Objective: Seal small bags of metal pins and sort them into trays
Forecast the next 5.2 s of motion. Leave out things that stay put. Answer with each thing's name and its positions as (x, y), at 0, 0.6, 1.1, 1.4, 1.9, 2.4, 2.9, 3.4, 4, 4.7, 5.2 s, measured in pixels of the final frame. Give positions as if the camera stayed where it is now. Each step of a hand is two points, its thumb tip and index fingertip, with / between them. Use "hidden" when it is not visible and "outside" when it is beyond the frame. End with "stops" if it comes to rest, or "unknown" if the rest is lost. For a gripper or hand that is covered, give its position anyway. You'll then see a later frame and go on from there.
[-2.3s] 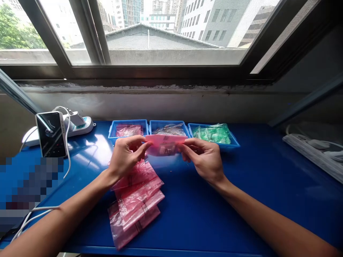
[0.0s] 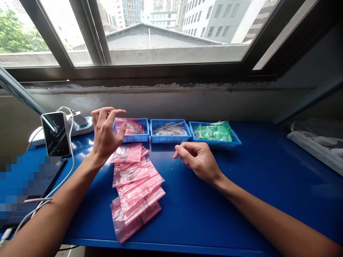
pink bag of metal pins: (126, 153) (133, 153) (153, 161) (159, 174) (166, 150) (163, 146) (163, 143) (167, 140) (164, 147) (164, 144) (126, 124)
left hand: (125, 123)/(125, 113) (142, 151)/(140, 155) (161, 150)/(161, 157) (164, 161)/(173, 138) (160, 143)/(151, 147) (159, 143)/(152, 152) (155, 141)/(152, 147) (149, 138)/(152, 140) (156, 139)/(149, 152) (150, 140)/(150, 147) (120, 116)/(120, 124)
right hand: (173, 147)/(176, 161) (173, 148)/(175, 162) (163, 162)/(164, 166) (167, 155)/(170, 166) (183, 141)/(171, 157) (174, 142)/(175, 152) (174, 144)/(170, 146) (179, 141)/(176, 143) (177, 140)/(182, 155) (179, 141)/(178, 149) (177, 142)/(179, 160)

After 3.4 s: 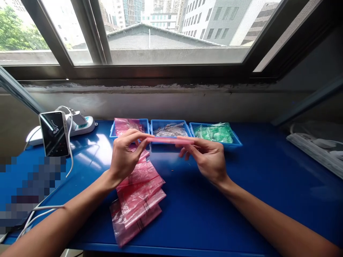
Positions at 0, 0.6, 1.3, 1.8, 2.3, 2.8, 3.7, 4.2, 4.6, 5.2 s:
pink bag of metal pins: (168, 141) (166, 148) (166, 145) (127, 124) (129, 127) stops
pink bag of metal pins: (137, 161) (137, 161) (137, 161) (137, 161) (137, 155) (146, 155) (166, 145) (168, 141) (169, 140) (167, 146)
left hand: (150, 139)/(153, 141) (157, 140)/(150, 153) (151, 141)/(151, 148) (121, 116)/(120, 124) (146, 153)/(141, 151) (150, 150)/(146, 156) (157, 141)/(150, 151) (148, 142)/(153, 141) (148, 142)/(153, 139) (158, 142)/(146, 153)
right hand: (181, 142)/(177, 144) (179, 141)/(183, 156) (180, 142)/(179, 150) (179, 143)/(180, 161) (178, 146)/(179, 165) (171, 154)/(168, 153) (176, 145)/(176, 153) (180, 144)/(175, 140) (182, 143)/(179, 138) (178, 141)/(187, 158)

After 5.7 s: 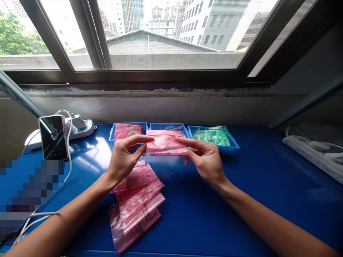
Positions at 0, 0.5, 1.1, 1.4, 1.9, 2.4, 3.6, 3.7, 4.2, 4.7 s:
pink bag of metal pins: (166, 143) (167, 147) (132, 131) stops
pink bag of metal pins: (130, 179) (130, 179) (130, 179) (130, 179) (133, 181) (145, 177) (163, 147) (164, 146) (167, 146) (165, 152)
left hand: (148, 144)/(154, 140) (152, 146)/(151, 151) (121, 124)/(120, 117) (134, 134)/(135, 137) (147, 185)/(140, 181) (161, 165)/(154, 170) (154, 146)/(147, 155) (153, 146)/(150, 153) (145, 146)/(154, 145) (157, 145)/(145, 156)
right hand: (179, 148)/(174, 140) (178, 146)/(176, 152) (177, 148)/(176, 167) (176, 150)/(176, 169) (164, 170)/(159, 172) (165, 168)/(159, 157) (175, 147)/(171, 148) (175, 148)/(172, 148) (179, 148)/(174, 143) (177, 146)/(186, 163)

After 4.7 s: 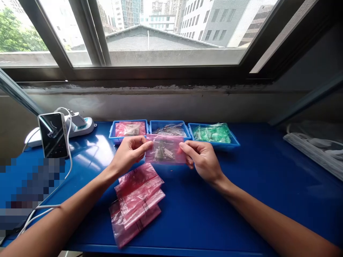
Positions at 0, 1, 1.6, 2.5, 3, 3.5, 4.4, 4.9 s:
pink bag of metal pins: (165, 149) (166, 144) (132, 128) stops
pink bag of metal pins: (136, 180) (136, 180) (136, 180) (136, 180) (149, 166) (158, 145) (160, 147) (165, 144)
left hand: (157, 142)/(144, 153) (150, 143)/(149, 148) (121, 126)/(118, 125) (150, 147)/(155, 151) (154, 143)/(155, 152) (156, 143)/(151, 149) (156, 146)/(152, 150) (150, 143)/(156, 143)
right hand: (177, 143)/(186, 160) (178, 143)/(176, 151) (170, 152)/(174, 168) (162, 178)/(152, 176) (166, 159)/(167, 163) (172, 145)/(172, 149) (172, 145)/(173, 150) (177, 144)/(176, 141)

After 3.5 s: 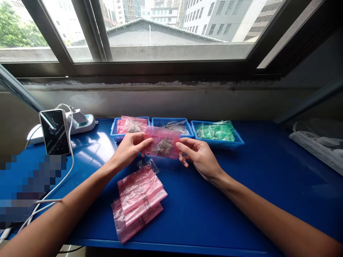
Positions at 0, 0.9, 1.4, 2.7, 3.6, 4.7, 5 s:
pink bag of metal pins: (161, 142) (163, 144) (168, 142) (166, 139) (144, 126) (134, 122) (134, 122)
left hand: (159, 140)/(153, 147) (158, 144)/(154, 147) (152, 140)/(159, 141) (155, 138)/(153, 147) (136, 121)/(132, 134) (135, 127)/(134, 131) (149, 138)/(149, 144)
right hand: (175, 143)/(175, 146) (175, 143)/(176, 148) (180, 142)/(179, 139) (181, 138)/(180, 146) (177, 145)/(181, 163) (164, 172)/(156, 157) (164, 173)/(159, 160)

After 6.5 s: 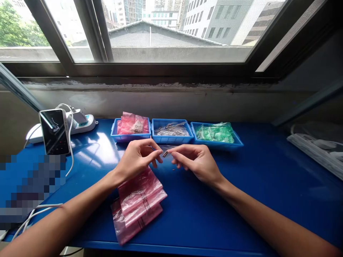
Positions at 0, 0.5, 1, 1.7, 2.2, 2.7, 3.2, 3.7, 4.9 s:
small clear bag of metal pins: (167, 153) (168, 149) (168, 155) (167, 147) (173, 139) (171, 130) stops
pink bag of metal pins: (139, 186) (139, 186) (139, 186) (139, 186) (139, 186) (139, 186) (145, 187) (164, 152) (169, 142)
left hand: (168, 152)/(162, 156) (162, 152)/(165, 151) (169, 153)/(162, 162) (159, 148)/(166, 142) (155, 141)/(156, 151) (153, 140)/(154, 151) (157, 142)/(157, 153) (155, 135)/(155, 150) (155, 143)/(157, 143)
right hand: (170, 154)/(166, 153) (174, 154)/(169, 146) (171, 153)/(172, 163) (174, 153)/(168, 144) (175, 141)/(173, 148) (163, 180)/(149, 176) (161, 178)/(162, 182) (176, 142)/(177, 149) (176, 145)/(174, 144)

